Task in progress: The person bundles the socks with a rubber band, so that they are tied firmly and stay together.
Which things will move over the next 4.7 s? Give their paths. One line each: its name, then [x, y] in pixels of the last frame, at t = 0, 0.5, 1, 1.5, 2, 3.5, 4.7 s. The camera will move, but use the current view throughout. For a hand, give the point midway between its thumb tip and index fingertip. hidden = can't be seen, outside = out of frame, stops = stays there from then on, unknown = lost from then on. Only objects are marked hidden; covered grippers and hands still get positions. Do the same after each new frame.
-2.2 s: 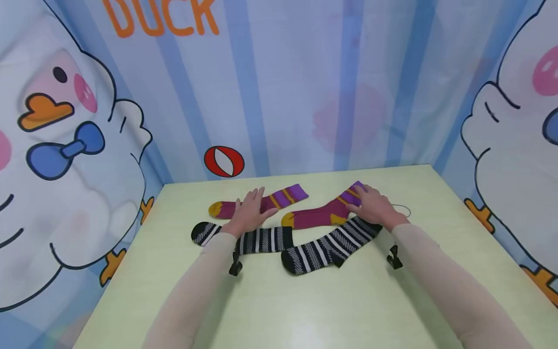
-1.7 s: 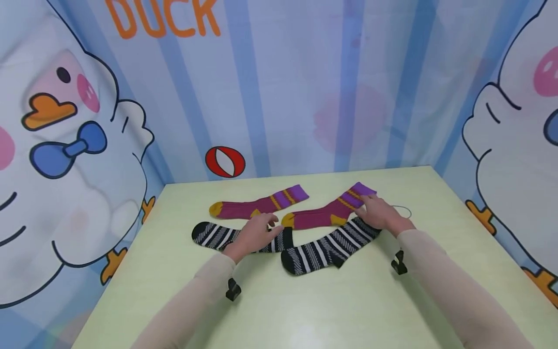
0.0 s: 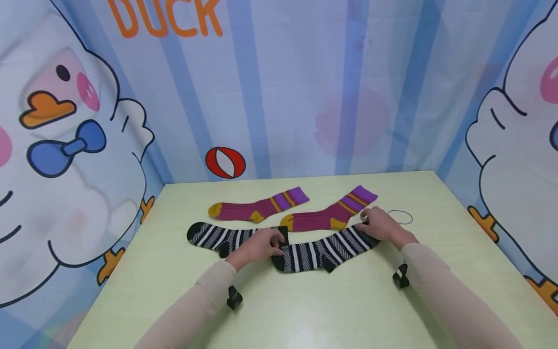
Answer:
black and white striped sock: [325, 253] [319, 254] [316, 258] [313, 263] [312, 264] [305, 263] [305, 263]
left hand: [283, 242] [276, 237] [272, 238] [267, 238] [266, 241] [244, 227] [197, 220]
right hand: [351, 218] [350, 228] [354, 237] [358, 246] [359, 247] [330, 231] [282, 227]

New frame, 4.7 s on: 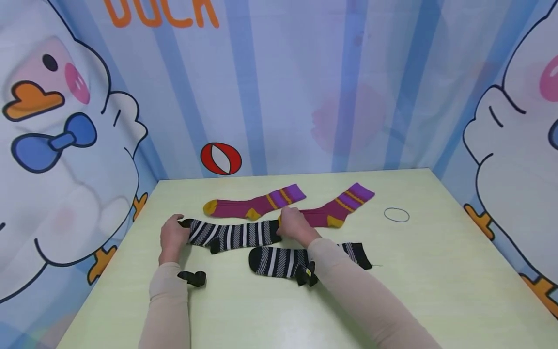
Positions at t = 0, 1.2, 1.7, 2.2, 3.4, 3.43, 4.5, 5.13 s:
black and white striped sock: [228, 237] [227, 237] [227, 240] [232, 236] [264, 237] [265, 237] [316, 244] [322, 256]
left hand: [192, 218] [189, 218] [189, 214] [194, 211] [220, 212] [221, 213] [255, 229] [261, 241]
right hand: [279, 225] [274, 222] [270, 221] [273, 214] [308, 216] [310, 216] [351, 224] [362, 237]

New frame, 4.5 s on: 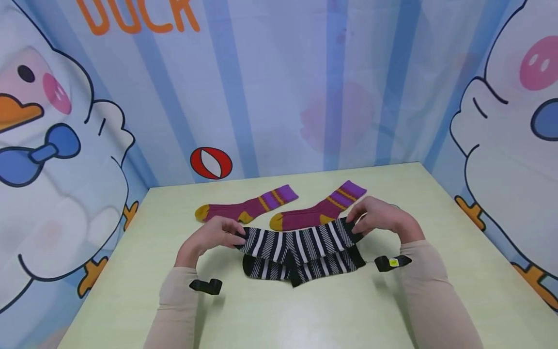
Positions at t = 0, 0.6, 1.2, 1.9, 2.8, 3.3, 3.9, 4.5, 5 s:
black and white striped sock: [297, 245] [304, 260] [301, 262] [300, 261] [300, 261] [299, 261] [300, 261] [300, 261] [302, 254]
left hand: [247, 232] [254, 244] [252, 245] [251, 248] [251, 246] [253, 243] [254, 246] [254, 246] [257, 238]
right hand: [343, 222] [355, 235] [351, 239] [343, 236] [341, 235] [340, 234] [339, 234] [339, 234] [341, 230]

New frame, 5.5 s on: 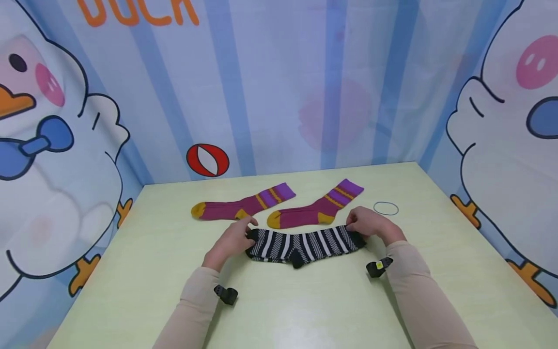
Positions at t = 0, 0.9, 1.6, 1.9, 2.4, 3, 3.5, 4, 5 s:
left hand: [258, 229] [269, 215] [276, 210] [275, 209] [275, 210] [277, 210] [278, 213] [278, 212] [264, 203]
right hand: [341, 223] [346, 200] [352, 187] [350, 184] [349, 188] [347, 186] stops

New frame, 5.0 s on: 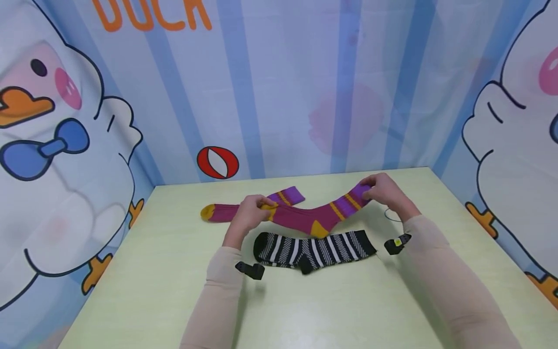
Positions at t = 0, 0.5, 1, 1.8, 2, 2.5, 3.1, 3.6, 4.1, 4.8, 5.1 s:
magenta sock with purple cuff and yellow toe: [317, 219] [315, 234] [311, 246] [309, 250] stops
left hand: [273, 206] [267, 217] [263, 225] [263, 229] [263, 231] [261, 237] [262, 239] [260, 242] [260, 241] [258, 235] [249, 225]
right hand: [354, 189] [357, 204] [354, 219] [354, 234] [355, 235] [355, 237] [354, 236] [354, 236] [354, 237] [346, 224] [331, 210]

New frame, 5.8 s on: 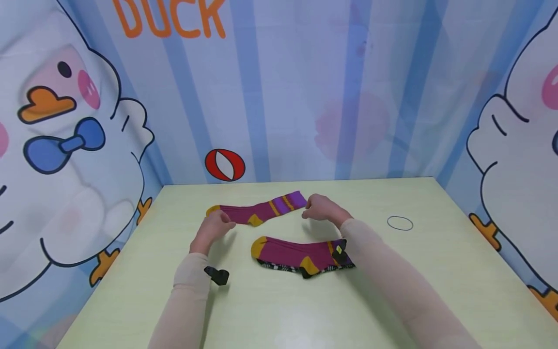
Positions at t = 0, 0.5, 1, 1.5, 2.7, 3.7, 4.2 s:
magenta sock with purple cuff and yellow toe: [257, 212] [257, 212] [256, 212] [255, 212] [259, 223] [286, 218] [302, 226]
left hand: [235, 220] [222, 215] [219, 212] [219, 213] [225, 213] [246, 203] [258, 209]
right hand: [305, 212] [300, 205] [298, 201] [298, 200] [300, 205] [334, 197] [347, 204]

